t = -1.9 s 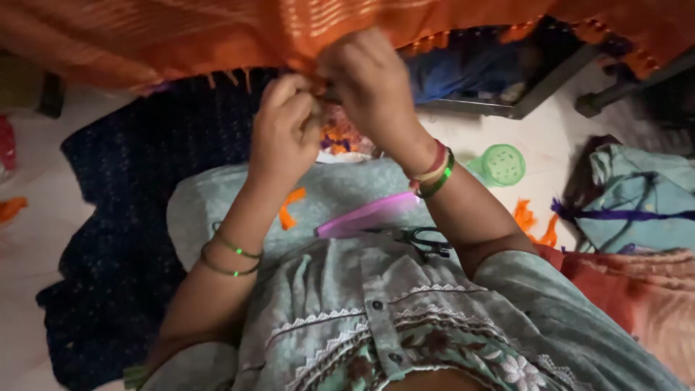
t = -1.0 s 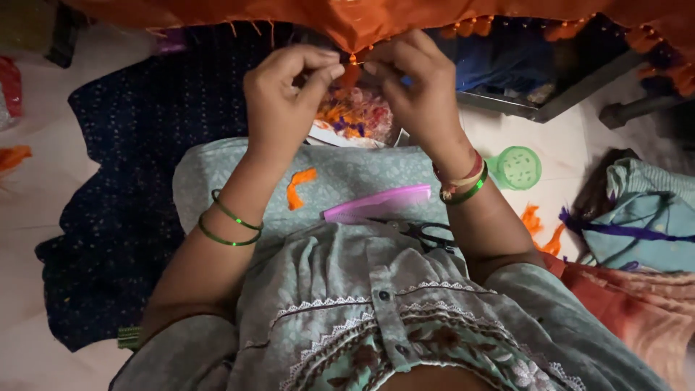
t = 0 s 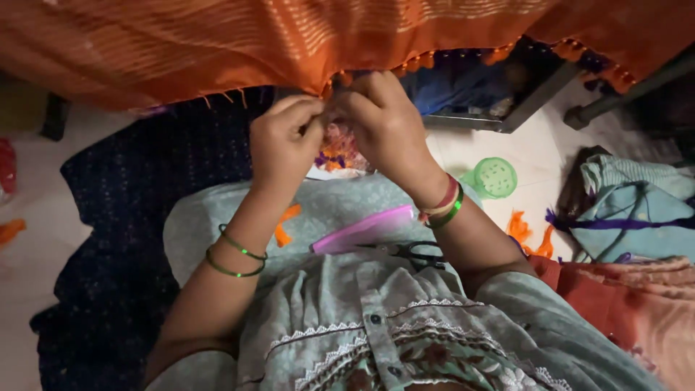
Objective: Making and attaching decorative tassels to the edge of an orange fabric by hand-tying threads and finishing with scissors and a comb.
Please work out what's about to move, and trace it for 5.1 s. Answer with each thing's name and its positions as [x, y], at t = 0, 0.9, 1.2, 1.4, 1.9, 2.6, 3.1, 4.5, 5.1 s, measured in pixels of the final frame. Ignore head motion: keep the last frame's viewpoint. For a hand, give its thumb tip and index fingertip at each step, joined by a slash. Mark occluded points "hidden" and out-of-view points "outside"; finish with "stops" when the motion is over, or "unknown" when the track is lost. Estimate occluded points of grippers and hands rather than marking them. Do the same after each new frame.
black-handled scissors: [400, 250] [400, 250] [400, 250] [400, 250] [400, 250] [379, 257] [454, 251] [369, 166] [398, 160]
orange tassel: [326, 104] [371, 114] [388, 117] [410, 126] [369, 118] [298, 92] [299, 93] [241, 117] [278, 99]
left hand: [322, 113]/[323, 104] [324, 121]/[319, 121] [335, 125]/[330, 122] [321, 106]/[308, 110] [314, 120]/[310, 121] [292, 119]/[287, 119] [301, 110]/[296, 111] [258, 99]/[261, 101] [292, 84]/[287, 81]
right hand: [344, 114]/[335, 105] [338, 121]/[334, 108] [348, 119]/[345, 117] [368, 99]/[372, 98] [348, 119]/[351, 119] [401, 265]/[389, 253] [482, 263]/[477, 250] [389, 202]/[400, 194] [410, 202]/[423, 194]

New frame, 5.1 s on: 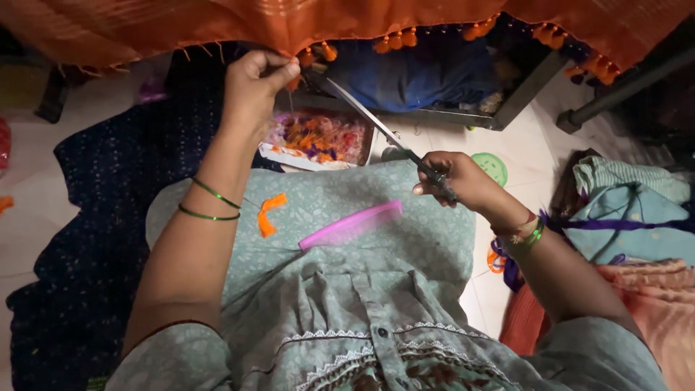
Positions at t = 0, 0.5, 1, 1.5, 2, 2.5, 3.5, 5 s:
black-handled scissors: [404, 150] [409, 134] [382, 100] [371, 93] [374, 99] [429, 189] [413, 215] [413, 215]
orange tassel: [293, 76] [265, 92] [258, 82] [261, 85] [294, 52] stops
left hand: [297, 66]/[292, 63] [296, 75]/[303, 80] [300, 88]/[306, 89] [303, 91]/[312, 93] [307, 91]/[311, 90] [308, 115]/[313, 116] [329, 139]/[333, 137] [311, 127]/[313, 131]
right hand: [414, 193]/[426, 185] [418, 179]/[429, 166] [397, 145]/[415, 112] [386, 145]/[408, 106] [391, 142]/[410, 114] [457, 208]/[453, 203] [338, 163]/[340, 160] [356, 156]/[357, 154]

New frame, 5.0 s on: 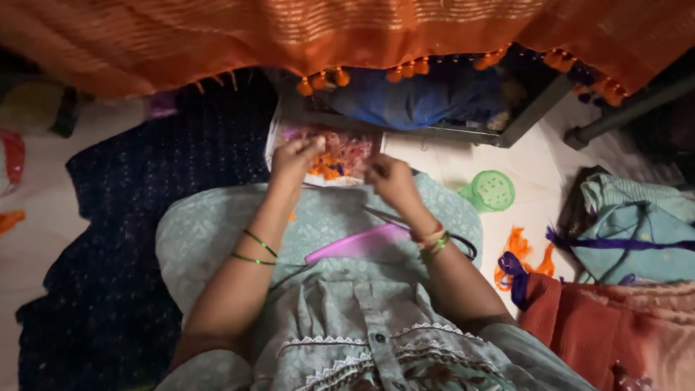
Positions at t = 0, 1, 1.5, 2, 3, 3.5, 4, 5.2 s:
purple thread bundle: [514, 274] [514, 274] [514, 274] [514, 274] [514, 274] [514, 274] [514, 274] [534, 245]
orange tassel: [305, 87] [327, 94] [306, 99] [280, 106] hidden hidden hidden hidden
left hand: [322, 141]/[323, 145] [308, 85]/[302, 82] [267, 74]/[258, 54] [226, 74]/[252, 81] [251, 218]/[256, 216] [247, 232]/[247, 219] [332, 223]/[331, 215] [329, 221]/[329, 214]
right hand: [366, 170]/[367, 168] [519, 198]/[516, 201] [515, 208]/[517, 207] [502, 180]/[501, 179] [504, 178]/[506, 177] [562, 225]/[566, 226] [519, 278]/[524, 282] [537, 272]/[538, 271]

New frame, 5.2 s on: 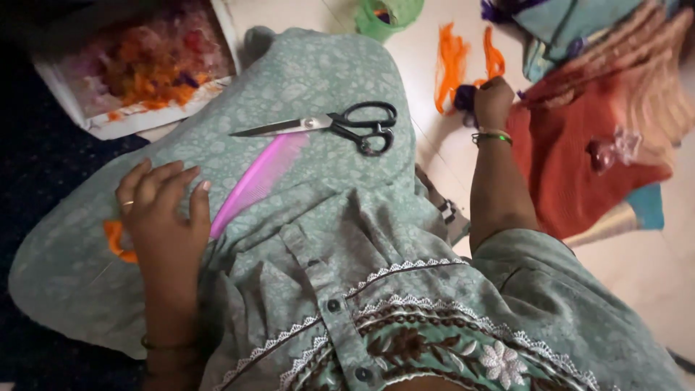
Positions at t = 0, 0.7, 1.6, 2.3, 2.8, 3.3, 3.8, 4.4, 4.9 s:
purple thread bundle: [466, 98] [463, 107] [473, 105] [427, 58] [166, 257] [142, 218] [120, 239] [76, 209] outside
long orange thread strand: [493, 56] [470, 61] [479, 89] [459, 13] [315, 167] [285, 140] [288, 157] [287, 76] [385, 123]
left hand: [204, 187]/[196, 178] [202, 189]/[193, 179] [189, 198]/[181, 189] [197, 180]/[186, 169] [304, 126]/[289, 95] [182, 152]/[195, 142] [157, 160]/[175, 154] [31, 192]/[57, 180] outside
right hand: [486, 85]/[487, 83] [472, 84]/[471, 84] [505, 66]/[508, 54] outside [302, 93]/[299, 80] [233, 142]/[221, 132] [256, 171]/[253, 168] [351, 44]/[342, 32] [514, 81]/[512, 76]

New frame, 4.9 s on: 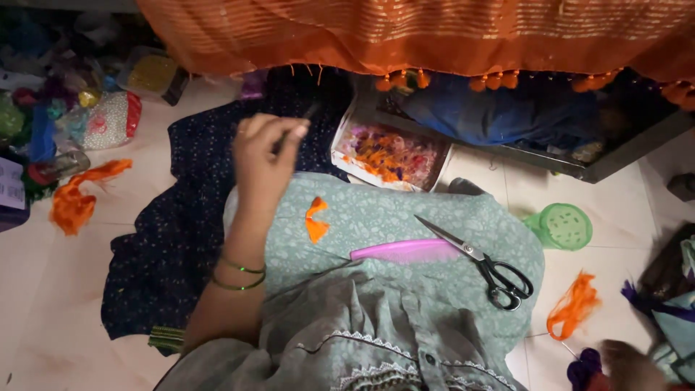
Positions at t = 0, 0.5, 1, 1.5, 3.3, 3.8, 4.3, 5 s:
purple thread bundle: [299, 122] [395, 215] [476, 217] [510, 214] hidden hidden [603, 164] [471, 206]
long orange thread strand: [538, 289] [582, 353] stops
left hand: [299, 126]/[298, 122] [408, 236]/[404, 232] [399, 244]/[394, 243] [393, 239]/[387, 244] unknown
right hand: [629, 345]/[628, 340] [419, 237]/[416, 222] [621, 174]/[615, 180] [689, 211]/[653, 198] unknown

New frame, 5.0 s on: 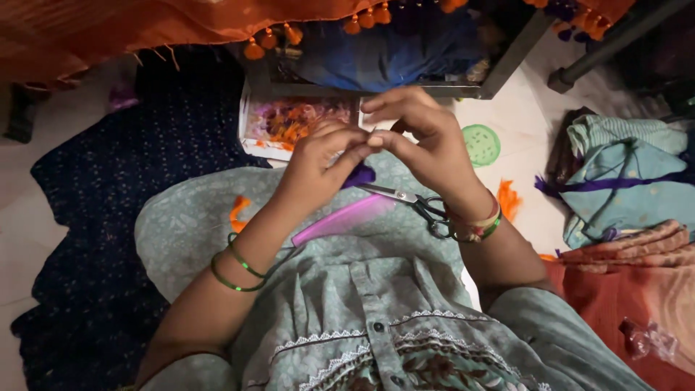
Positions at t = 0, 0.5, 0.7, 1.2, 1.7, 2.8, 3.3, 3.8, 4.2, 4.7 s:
pink comb: [342, 218] [325, 226] [323, 233] [377, 219] [602, 187] [466, 151] [489, 166] [416, 199] [462, 173] [470, 183]
purple thread bundle: [358, 174] [293, 163] [285, 164] [287, 171] [521, 123] [416, 195] [404, 199] [398, 192] stops
left hand: [367, 150]/[368, 140] [256, 113]/[262, 104] [240, 117]/[248, 110] [261, 113]/[262, 102] [482, 89]/[466, 101] [351, 225]/[354, 232] [328, 215]/[329, 222] [328, 216]/[329, 220] [325, 217]/[327, 223] [319, 212]/[321, 218]
right hand: [374, 140]/[374, 128] [367, 219]/[356, 204] [360, 223]/[351, 210] [419, 241]/[414, 215] [555, 228]/[560, 230] [471, 194]/[477, 193] [483, 203]/[488, 202] [464, 222]/[465, 215] [484, 213]/[485, 209] [488, 217]/[494, 217]

